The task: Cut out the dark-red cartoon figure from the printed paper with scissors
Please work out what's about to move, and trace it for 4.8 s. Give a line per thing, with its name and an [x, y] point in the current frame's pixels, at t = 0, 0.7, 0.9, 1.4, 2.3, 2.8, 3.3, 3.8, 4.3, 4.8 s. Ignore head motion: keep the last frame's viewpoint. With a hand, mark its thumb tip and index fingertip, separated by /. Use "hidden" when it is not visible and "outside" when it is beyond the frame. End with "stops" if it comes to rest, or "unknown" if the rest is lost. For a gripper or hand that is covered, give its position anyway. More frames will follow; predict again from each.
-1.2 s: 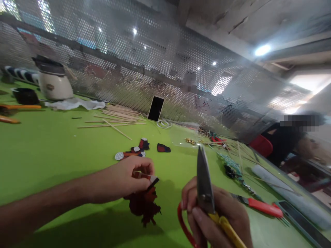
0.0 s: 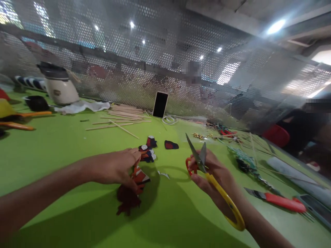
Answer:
scissors with yellow and red handles: [207, 176] [196, 188] [192, 191] [193, 194] [195, 200] [195, 201] stops
dark-red and orange paper cartoon figure: [132, 189] [156, 167] [156, 168] [157, 178] [156, 192] stops
left hand: [142, 188]/[134, 171] [167, 164]/[164, 164] [172, 168]/[165, 168] [179, 184]/[171, 182] [182, 189]/[174, 192] [179, 185]/[172, 189] [182, 187]/[171, 190] [179, 187]/[170, 194] [180, 185]/[171, 190] [180, 185]/[173, 195]
right hand: [190, 171]/[191, 168] [182, 196]/[179, 180] [180, 211]/[177, 186] [179, 218]/[176, 191] [188, 225]/[178, 187] [183, 222]/[176, 187] [178, 223]/[177, 193] [177, 226]/[176, 188] [178, 221]/[178, 191] [179, 220]/[178, 201]

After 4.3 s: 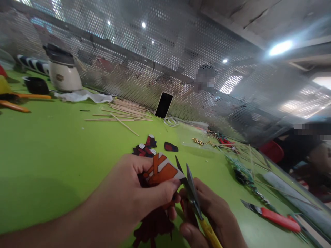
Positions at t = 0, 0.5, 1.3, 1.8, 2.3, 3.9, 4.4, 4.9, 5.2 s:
scissors with yellow and red handles: [197, 209] [197, 209] [190, 193] [178, 192] [197, 192] hidden outside [198, 212] [202, 199]
dark-red and orange paper cartoon figure: [158, 195] [159, 195] hidden hidden [133, 210] hidden hidden hidden [156, 176]
left hand: [184, 191]/[173, 194] [184, 191]/[175, 200] outside unknown
right hand: [176, 229]/[176, 196] [178, 228]/[175, 206] [187, 189]/[186, 189] [183, 193]/[173, 169] [199, 189]/[195, 171] unknown

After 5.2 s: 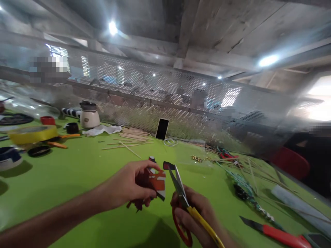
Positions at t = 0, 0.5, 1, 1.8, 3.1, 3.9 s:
scissors with yellow and red handles: [187, 207] [193, 203] [196, 203] [185, 215] [184, 222] hidden
dark-red and orange paper cartoon figure: [149, 187] [170, 186] [169, 188] [155, 168] [173, 181] [176, 187]
left hand: [159, 196]/[158, 177] [166, 192]/[165, 198] [163, 199]/[161, 202] [156, 169]/[151, 176] [169, 191]/[162, 203] [168, 197]/[163, 213]
right hand: [174, 211]/[171, 209] [178, 193]/[180, 201] [181, 196]/[185, 206] [171, 219]/[170, 207] [169, 237]/[165, 208] unknown

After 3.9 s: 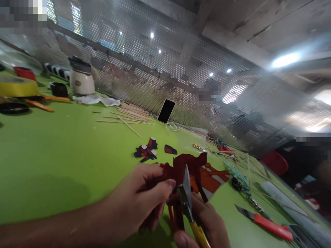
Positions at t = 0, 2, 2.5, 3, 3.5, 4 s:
left hand: [181, 184]/[172, 199] [174, 187]/[164, 209] [178, 187]/[166, 209] [177, 190]/[156, 221] [181, 189]/[158, 213] [176, 188]/[157, 215]

